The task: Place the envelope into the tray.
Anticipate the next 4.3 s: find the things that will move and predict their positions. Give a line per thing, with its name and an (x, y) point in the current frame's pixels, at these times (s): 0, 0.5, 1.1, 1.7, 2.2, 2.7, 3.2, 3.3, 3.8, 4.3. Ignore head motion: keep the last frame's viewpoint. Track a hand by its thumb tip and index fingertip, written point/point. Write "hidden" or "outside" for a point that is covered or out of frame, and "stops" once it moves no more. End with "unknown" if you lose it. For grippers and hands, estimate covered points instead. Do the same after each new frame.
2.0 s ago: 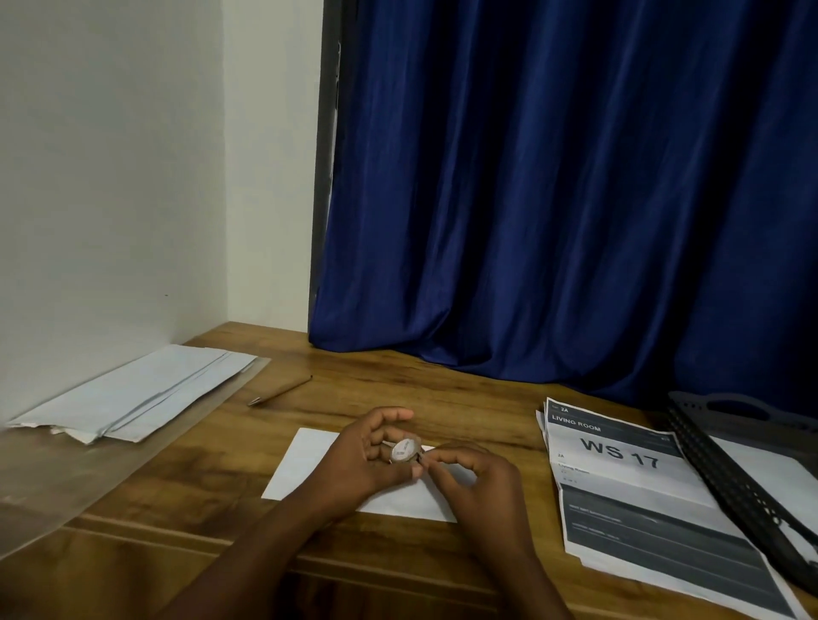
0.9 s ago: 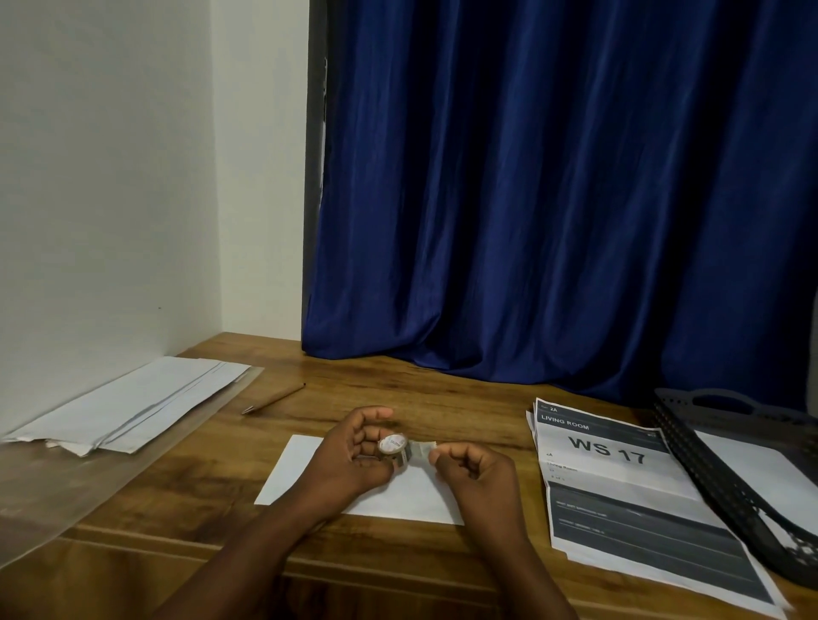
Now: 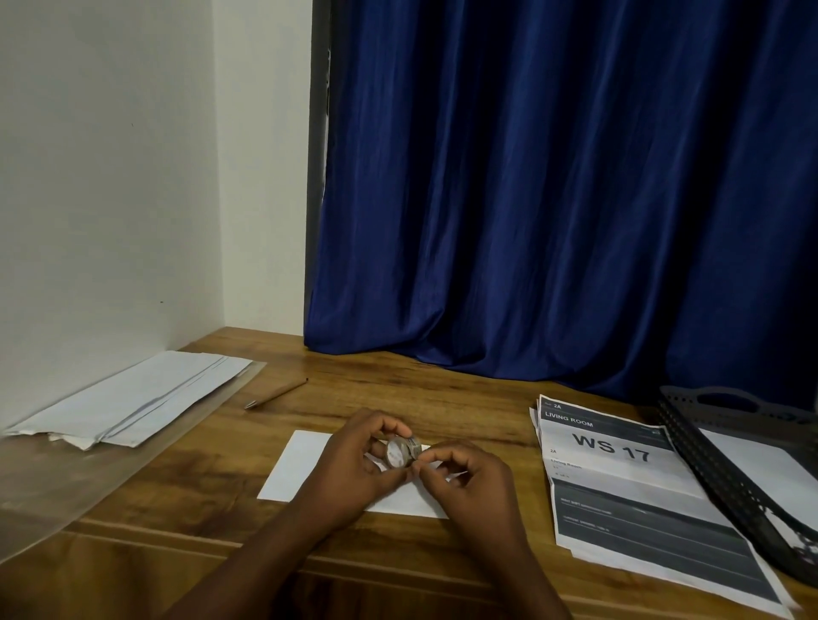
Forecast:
small roll of stamps: (400, 453) (404, 453) (406, 457) (405, 455) (387, 415) (282, 400) (269, 406) stops
single postage stamp: (417, 449) (420, 451) (423, 452) (428, 443) (440, 444) (435, 446) (442, 443) (449, 438) (483, 433) (440, 449)
left hand: (416, 471)/(412, 434) (420, 473)/(411, 438) (417, 478)/(406, 441) (417, 478)/(403, 443) (395, 432)/(380, 401) (286, 403)/(276, 389) (329, 410)/(315, 373) (375, 423)/(370, 394) (431, 485)/(433, 455) (431, 487)/(431, 457)
right hand: (417, 465)/(416, 461) (424, 461)/(419, 460) (431, 453)/(426, 454) (440, 446)/(436, 446) (445, 445)/(442, 449) (438, 447)/(437, 458) (444, 444)/(442, 451) (455, 437)/(451, 443) (493, 436)/(484, 438) (452, 453)/(445, 455)

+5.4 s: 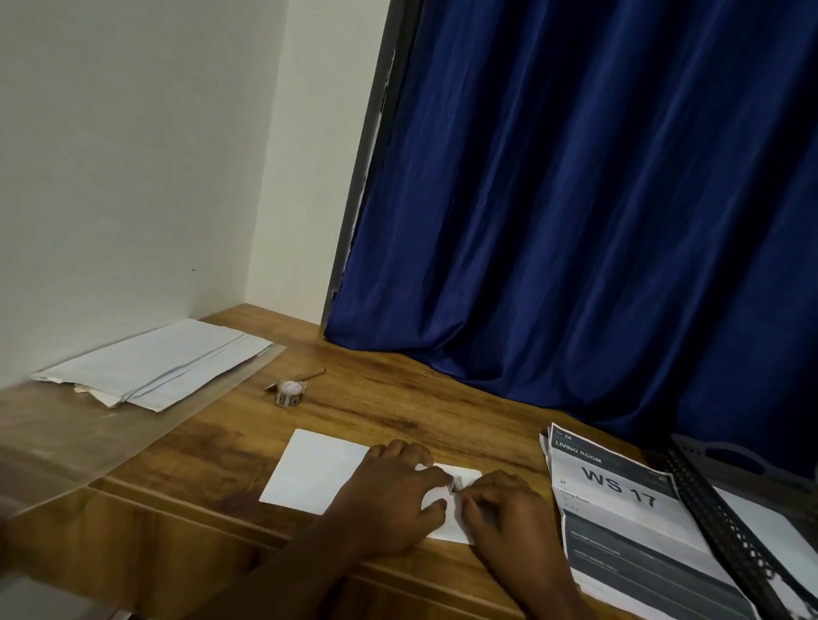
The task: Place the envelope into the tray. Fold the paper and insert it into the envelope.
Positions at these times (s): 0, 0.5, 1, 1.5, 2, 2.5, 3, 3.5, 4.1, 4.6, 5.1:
single postage stamp: (456, 484) (459, 488) (458, 487) (457, 484) (464, 484) (464, 484) (601, 470) outside outside hidden hidden
white envelope: (381, 487) (381, 487) (381, 487) (381, 487) (381, 487) (389, 482) (525, 434) outside (805, 547) (801, 552) (797, 557)
left hand: (446, 497)/(452, 465) (446, 500)/(451, 473) (448, 499)/(449, 475) (448, 501)/(449, 476) (457, 507)/(440, 419) (469, 510)/(449, 410) (446, 481)/(450, 421) (535, 537)/(538, 494) (540, 537)/(532, 512) stops
right hand: (461, 501)/(449, 500) (461, 507)/(445, 493) (458, 505)/(452, 470) (453, 501)/(458, 458) (451, 447)/(442, 447) (425, 461)/(438, 458) (566, 425)/(564, 429) outside outside (717, 507)/(710, 505) (650, 610)/(634, 548)

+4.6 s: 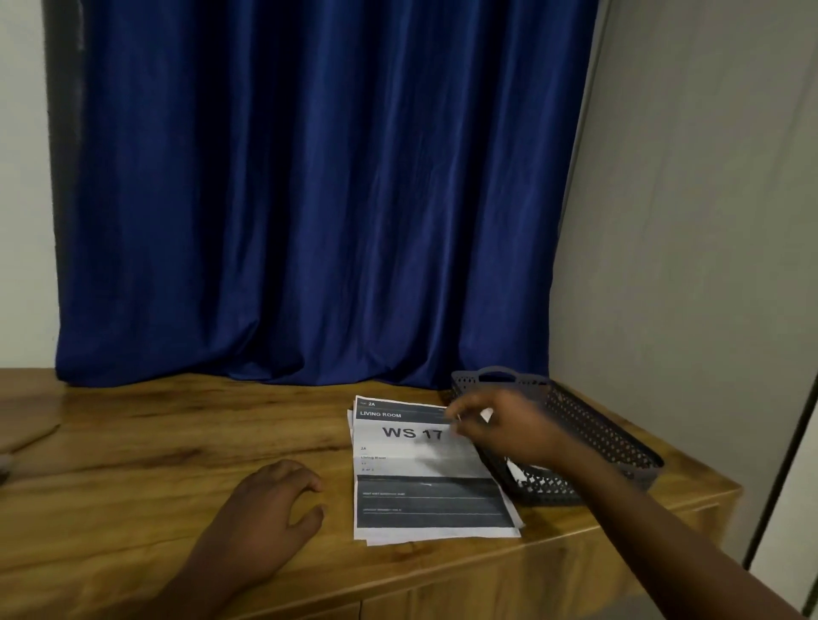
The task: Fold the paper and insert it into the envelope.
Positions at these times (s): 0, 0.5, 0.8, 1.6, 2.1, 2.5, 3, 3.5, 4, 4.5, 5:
paper printed WS 17: (423, 467) (420, 467) (420, 477) (272, 484) (217, 503) (199, 515) (214, 513) (212, 514) (209, 515) (217, 512) (211, 508)
left hand: (323, 511)/(326, 488) (322, 511)/(326, 486) (325, 508)/(328, 484) (213, 516)/(221, 478) (129, 533)/(152, 492) (106, 555)/(130, 481) (167, 500)/(162, 462) (174, 503)/(166, 465) (166, 515)/(169, 465) (181, 519)/(167, 466) (186, 514)/(166, 466)
right hand: (453, 426)/(449, 426) (418, 533)/(412, 484) (417, 507)/(421, 492) (244, 499)/(226, 485) (201, 511)/(217, 479) (209, 514)/(214, 496) (153, 497)/(180, 465) (201, 478)/(230, 440) (246, 481)/(280, 446) (278, 452)/(323, 418) (272, 424)/(271, 449)

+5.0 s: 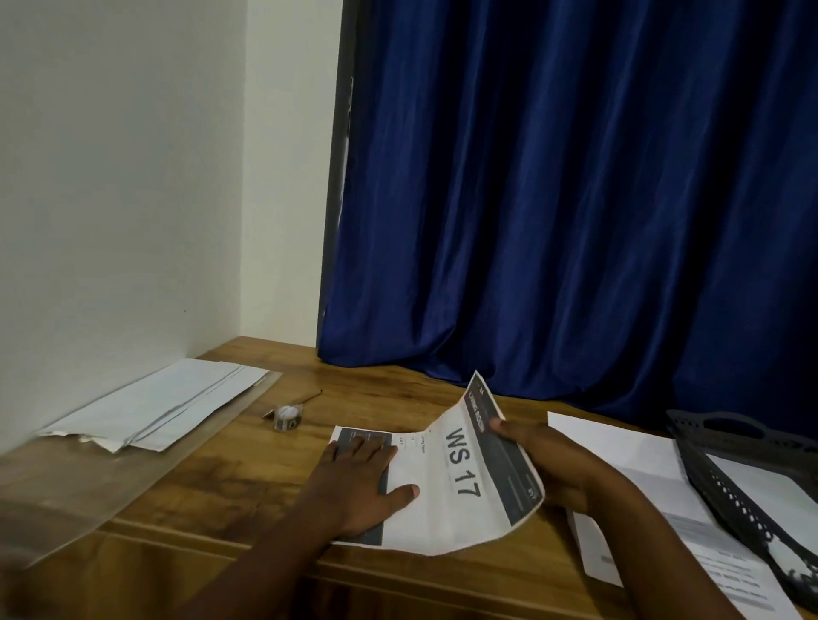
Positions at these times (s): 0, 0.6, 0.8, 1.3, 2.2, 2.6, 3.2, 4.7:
paper printed WS 17: (428, 486) (372, 487) (378, 483) (409, 472) (419, 473) (421, 477) (428, 521) (434, 511)
left hand: (418, 485)/(395, 440) (314, 398)/(330, 393) (304, 389)/(324, 386) (397, 462)/(395, 427) (416, 486)/(393, 434) (418, 534)/(411, 473) (367, 545)/(382, 518) (412, 529)/(389, 468)
right hand: (490, 424)/(483, 447) (428, 476)/(401, 476) (426, 487)/(403, 477) (419, 466)/(418, 458) (448, 454)/(462, 428) (443, 520)/(442, 475) (481, 572)/(470, 552) (460, 529)/(480, 482)

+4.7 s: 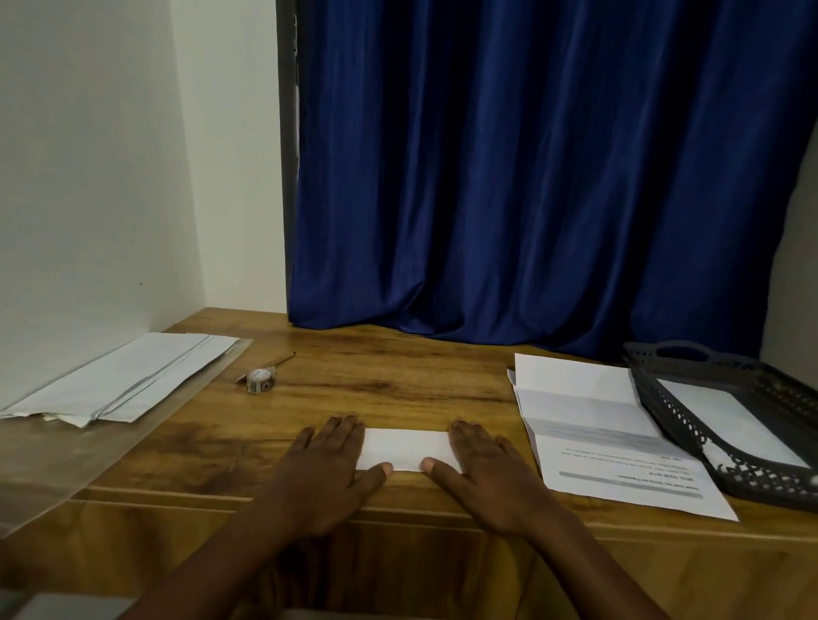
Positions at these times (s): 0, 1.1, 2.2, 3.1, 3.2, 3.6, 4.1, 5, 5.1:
paper printed WS 17: (408, 450) (432, 389) (395, 436) (396, 437) (396, 435) (386, 438) (460, 498) stops
white envelope: (107, 373) (107, 373) (139, 365) (103, 313) (105, 262) (218, 249) (352, 406) (348, 421) (346, 422)
left hand: (387, 467)/(364, 416) (309, 382)/(321, 373) (180, 360)/(164, 341) (81, 291)/(76, 309) (62, 252)/(63, 275) (184, 273)/(196, 274) (351, 429)/(366, 444) (430, 485)/(426, 380) (430, 489)/(419, 375)
right hand: (431, 462)/(450, 421) (434, 388)/(427, 381) (390, 409)/(409, 390) (388, 411)/(417, 366) (390, 410)/(397, 371) (372, 413)/(364, 413) (421, 419)/(408, 432) (424, 429)/(414, 438) (426, 429)/(413, 437)

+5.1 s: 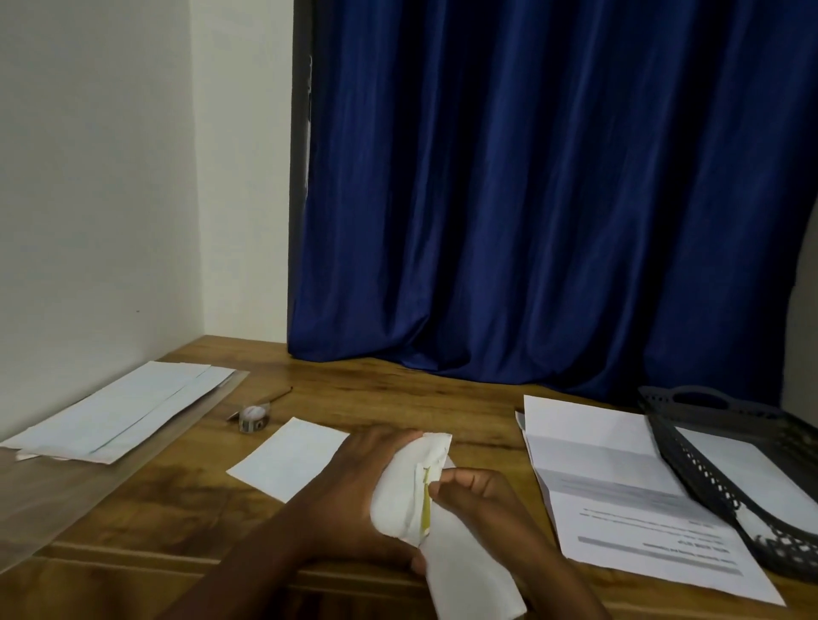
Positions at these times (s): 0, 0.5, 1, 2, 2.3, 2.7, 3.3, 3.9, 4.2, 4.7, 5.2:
paper printed WS 17: (467, 562) (464, 566) (461, 569) (531, 510) (512, 530) (513, 516) (470, 499) (441, 483) hidden hidden hidden
white envelope: (343, 476) (333, 474) (334, 475) (299, 477) (302, 474) (301, 472) (301, 471) (299, 472) (299, 472) (301, 468) (309, 491)
left hand: (434, 558)/(424, 423) (433, 564)/(421, 422) (434, 565)/(429, 433) (420, 523)/(402, 411) (421, 525)/(408, 412) (420, 525)/(411, 413) (416, 522)/(411, 414) (417, 517)/(405, 410) (416, 517)/(406, 412) (418, 523)/(409, 415) (425, 515)/(410, 431)
right hand: (430, 484)/(416, 492) (417, 476)/(418, 505) (413, 483)/(420, 510) (501, 467)/(493, 469) (474, 502)/(475, 511) (465, 484)/(465, 468) (404, 468)/(443, 435) (476, 483)/(495, 515) (402, 469)/(405, 499) (398, 474)/(384, 482) (437, 481)/(432, 492)

